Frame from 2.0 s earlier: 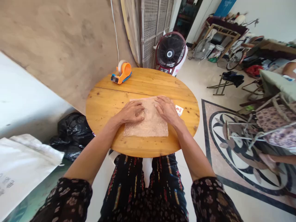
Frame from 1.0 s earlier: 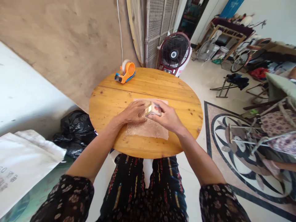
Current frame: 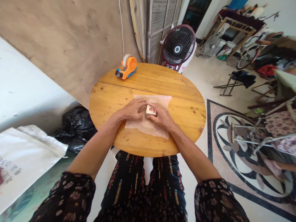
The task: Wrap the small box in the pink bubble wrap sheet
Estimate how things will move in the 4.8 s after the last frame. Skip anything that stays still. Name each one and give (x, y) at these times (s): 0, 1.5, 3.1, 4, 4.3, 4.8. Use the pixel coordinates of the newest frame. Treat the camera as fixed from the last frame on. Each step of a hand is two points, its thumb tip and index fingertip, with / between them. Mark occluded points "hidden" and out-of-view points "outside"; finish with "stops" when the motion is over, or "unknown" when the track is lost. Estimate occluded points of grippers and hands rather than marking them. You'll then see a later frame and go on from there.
pink bubble wrap sheet: (148, 120) (148, 119) (145, 110) (150, 108) stops
left hand: (141, 115)/(150, 105) (149, 113)/(152, 106) (149, 113)/(148, 111) (151, 112)/(149, 106) (149, 108)/(146, 109) (149, 109)/(146, 110)
right hand: (148, 116)/(145, 104) (154, 114)/(157, 111) (157, 116)/(153, 116) (156, 108)/(157, 111) (155, 107)/(155, 111) (155, 106)/(155, 110)

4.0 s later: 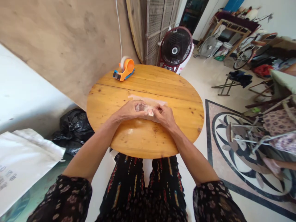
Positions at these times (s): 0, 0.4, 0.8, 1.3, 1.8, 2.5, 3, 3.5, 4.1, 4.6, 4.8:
left hand: (148, 114)/(147, 107) (147, 110)/(144, 110) (147, 110)/(144, 111) (146, 110)/(142, 111) (146, 110)/(142, 111) (146, 108)/(142, 110) (147, 109)/(145, 108) stops

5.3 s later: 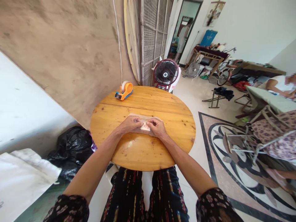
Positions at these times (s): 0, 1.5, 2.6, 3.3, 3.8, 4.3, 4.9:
left hand: (143, 124)/(139, 125) (135, 125)/(132, 129) (139, 126)/(134, 125) (141, 126)/(139, 125) (144, 126)/(142, 123) (143, 124)/(143, 123) (148, 126)/(148, 126)
right hand: (147, 123)/(148, 125) (146, 123)/(145, 122) (146, 123)/(145, 119) stops

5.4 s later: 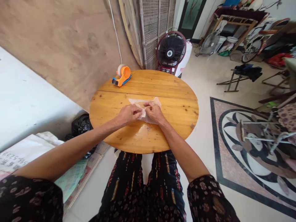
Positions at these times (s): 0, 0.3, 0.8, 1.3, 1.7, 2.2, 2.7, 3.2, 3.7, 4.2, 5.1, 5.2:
left hand: (139, 115)/(141, 116) (140, 112)/(143, 113) (135, 115)/(135, 114) (133, 113)/(130, 109) (131, 114)/(130, 110) (131, 111)/(127, 116) (133, 113)/(129, 105) (134, 110)/(133, 111) (135, 109)/(134, 110) (137, 109)/(135, 111) (134, 116)/(139, 118) (133, 116)/(137, 119)
right hand: (146, 108)/(143, 106) (145, 109)/(143, 106) (144, 109)/(142, 106) (143, 110)/(141, 108) (142, 110)/(140, 109) (142, 110)/(141, 110) (143, 111)/(139, 108) (143, 111)/(136, 107) (139, 112)/(137, 112) (140, 113)/(137, 109) (141, 112)/(136, 104) (142, 111)/(137, 104)

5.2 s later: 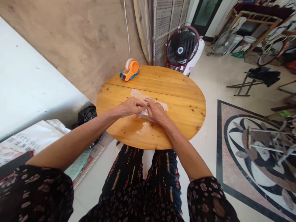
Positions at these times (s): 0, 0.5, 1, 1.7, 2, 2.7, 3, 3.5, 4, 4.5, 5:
pink bubble wrap sheet: (146, 106) (146, 106) (147, 105) (150, 107) (151, 109) (155, 111) stops
left hand: (140, 112)/(143, 114) (144, 110)/(145, 113) (144, 110)/(148, 111) (143, 112)/(147, 113) (142, 113)/(148, 114) (144, 114)/(150, 115) (145, 114)/(150, 115) stops
right hand: (148, 108)/(143, 100) (148, 108)/(143, 100) (148, 108)/(143, 101) (152, 108)/(152, 107) (154, 113)/(155, 112) (163, 114)/(167, 109) (165, 108)/(166, 104) (160, 110)/(163, 104) (157, 113)/(161, 110) (158, 109)/(160, 111) unknown

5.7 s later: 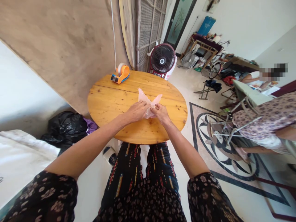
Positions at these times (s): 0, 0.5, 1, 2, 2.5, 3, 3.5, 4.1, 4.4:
pink bubble wrap sheet: (149, 107) (148, 104) (146, 105) (145, 106) (146, 104) (147, 104) (145, 103) (145, 106) (143, 107)
left hand: (145, 112)/(149, 109) (144, 111)/(151, 104) (143, 111)/(148, 99) (143, 111)/(147, 108) (141, 112)/(147, 104) (145, 110)/(146, 103) (143, 111)/(146, 104) (143, 111)/(144, 103) (139, 108)/(139, 107)
right hand: (150, 109)/(151, 106) (149, 107)/(150, 104) (148, 106)/(150, 102) (146, 107)/(148, 100) (146, 111)/(147, 101) (147, 116)/(147, 100) (147, 113)/(145, 102) (146, 112)/(143, 111) (146, 112)/(143, 111)

